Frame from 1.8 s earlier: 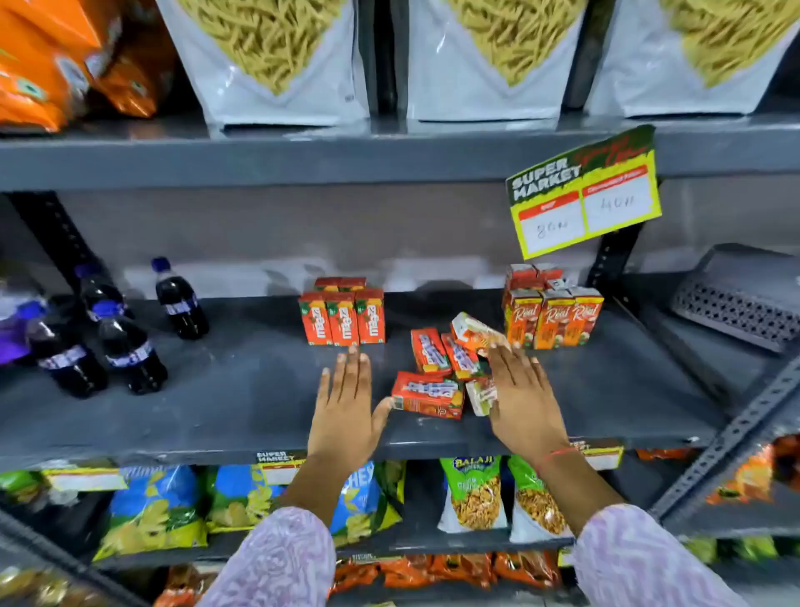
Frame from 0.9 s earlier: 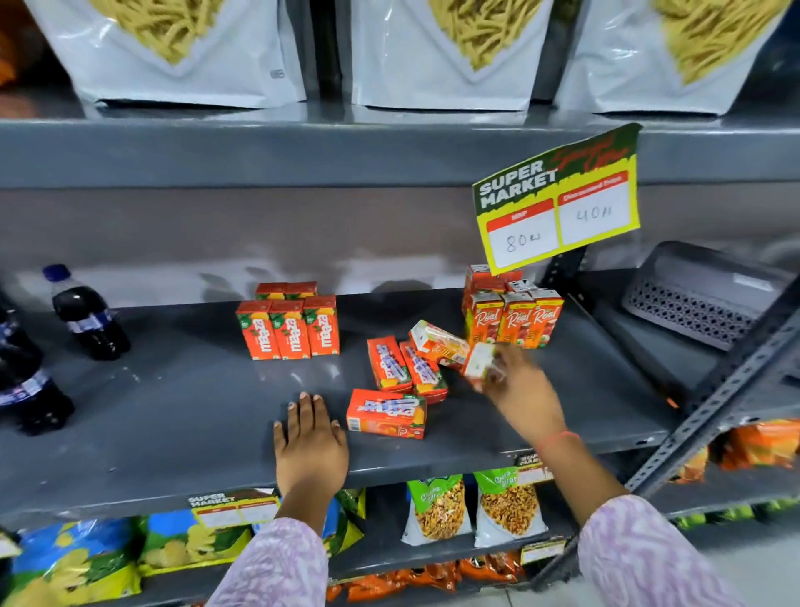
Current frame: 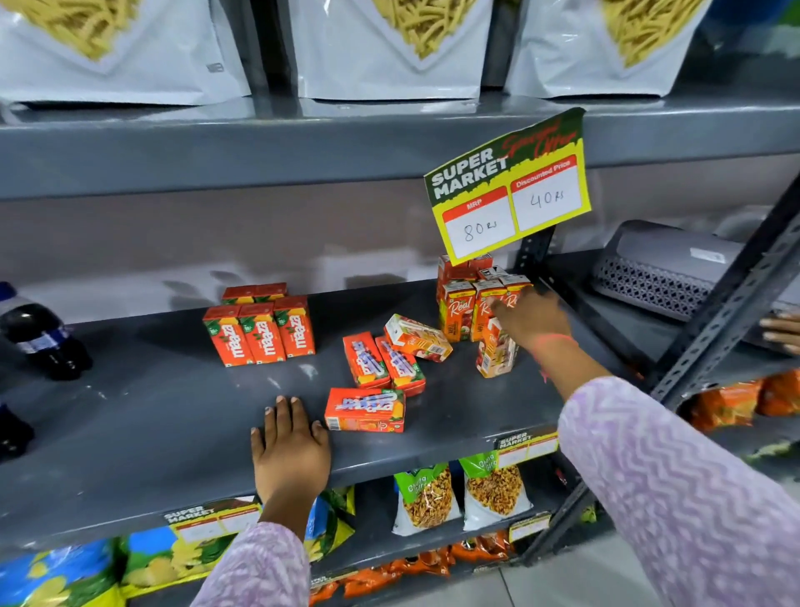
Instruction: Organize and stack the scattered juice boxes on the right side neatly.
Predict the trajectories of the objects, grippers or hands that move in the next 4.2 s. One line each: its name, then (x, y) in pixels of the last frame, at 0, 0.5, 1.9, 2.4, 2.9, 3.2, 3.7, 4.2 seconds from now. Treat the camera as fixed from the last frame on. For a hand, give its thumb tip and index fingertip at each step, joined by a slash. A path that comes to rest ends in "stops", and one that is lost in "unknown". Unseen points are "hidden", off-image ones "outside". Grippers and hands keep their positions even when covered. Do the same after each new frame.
orange Real juice box: (418, 338) (418, 338) (410, 335) (529, 258) (525, 338) stops
right hand: (492, 300)/(523, 303) (485, 318)/(497, 308) (408, 334)/(398, 311) (537, 228)/(547, 225) (525, 324)/(537, 323) (535, 322)/(518, 306) (522, 316)/(547, 309) (533, 328)/(545, 317)

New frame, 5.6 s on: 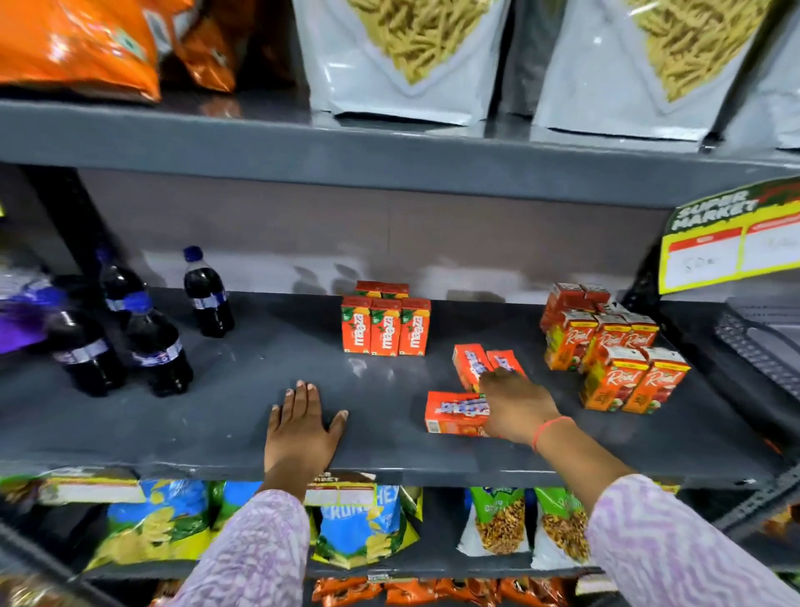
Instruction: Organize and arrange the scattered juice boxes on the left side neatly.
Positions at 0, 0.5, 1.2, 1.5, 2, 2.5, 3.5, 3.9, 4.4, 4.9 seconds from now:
red Maaza juice box: (460, 413) (363, 349) (362, 361) stops
red Maaza juice box: (472, 365) (472, 365) (472, 365) (472, 365) (472, 365) (472, 365) (471, 366) (433, 351) (407, 362) (401, 364)
right hand: (484, 423)/(485, 381) (379, 331)/(347, 317) (374, 345)/(361, 333) (378, 341)/(366, 334) (354, 347)/(382, 343) (473, 392)/(502, 367) (473, 374)/(496, 359) (449, 350)/(429, 314) (419, 350)/(382, 323) (401, 355)/(413, 337)

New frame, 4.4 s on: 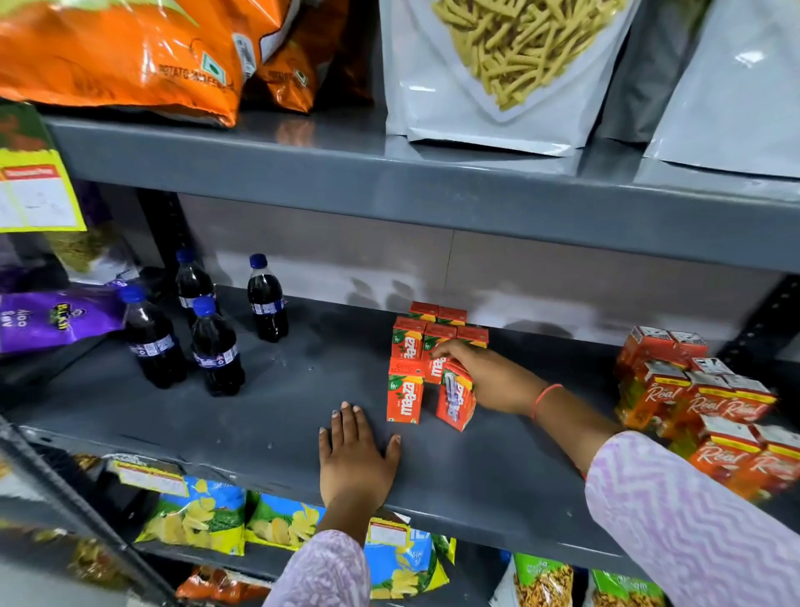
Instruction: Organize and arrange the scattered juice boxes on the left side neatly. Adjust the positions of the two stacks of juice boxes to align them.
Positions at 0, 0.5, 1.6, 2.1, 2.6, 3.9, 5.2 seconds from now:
red Maaza juice box: (456, 395) (449, 398) (448, 392) (448, 392) (448, 392) (448, 392) (437, 408)
red Maaza juice box: hidden hidden (585, 436) (567, 401) (503, 396) (496, 398) (476, 410)
left hand: (393, 430)/(351, 399) (393, 430)/(352, 399) (393, 431)/(351, 400) (392, 430)/(350, 399) (393, 429)/(350, 398) (398, 432)/(354, 394) (416, 428)/(392, 413)
right hand: (471, 386)/(434, 352) (450, 389)/(465, 370) (576, 472)/(616, 449) (579, 408)/(576, 375) (499, 382)/(472, 365) (500, 399)/(507, 360) (444, 428)/(468, 429)

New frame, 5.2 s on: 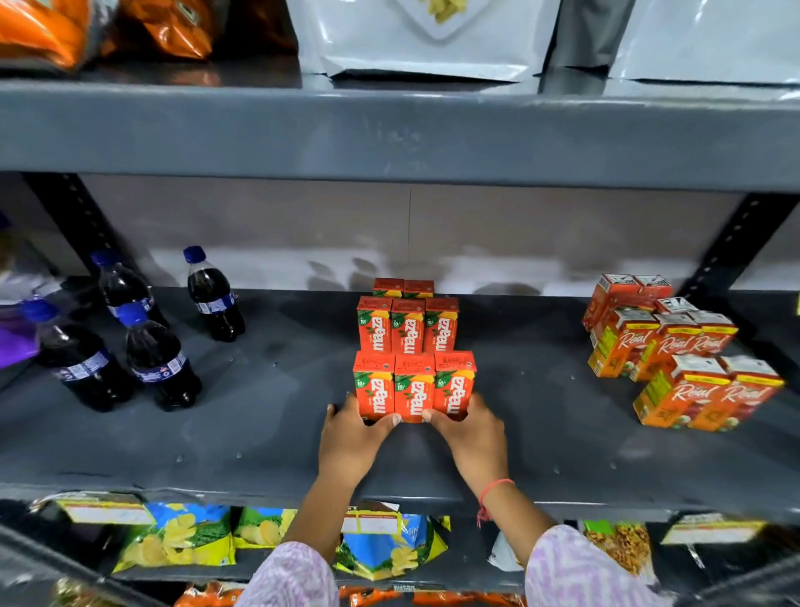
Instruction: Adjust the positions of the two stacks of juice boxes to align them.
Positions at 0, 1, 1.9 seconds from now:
red Maaza juice box: (374, 384) (374, 410) (374, 410)
red Maaza juice box: (414, 387) (412, 410) (412, 410)
red Maaza juice box: (454, 383) (453, 409) (453, 409)
left hand: (395, 410)/(368, 399) (640, 468)/(582, 420) (655, 414)/(635, 390)
right hand: (423, 407)/(448, 403) (714, 476)/(712, 452) (700, 423)/(688, 399)

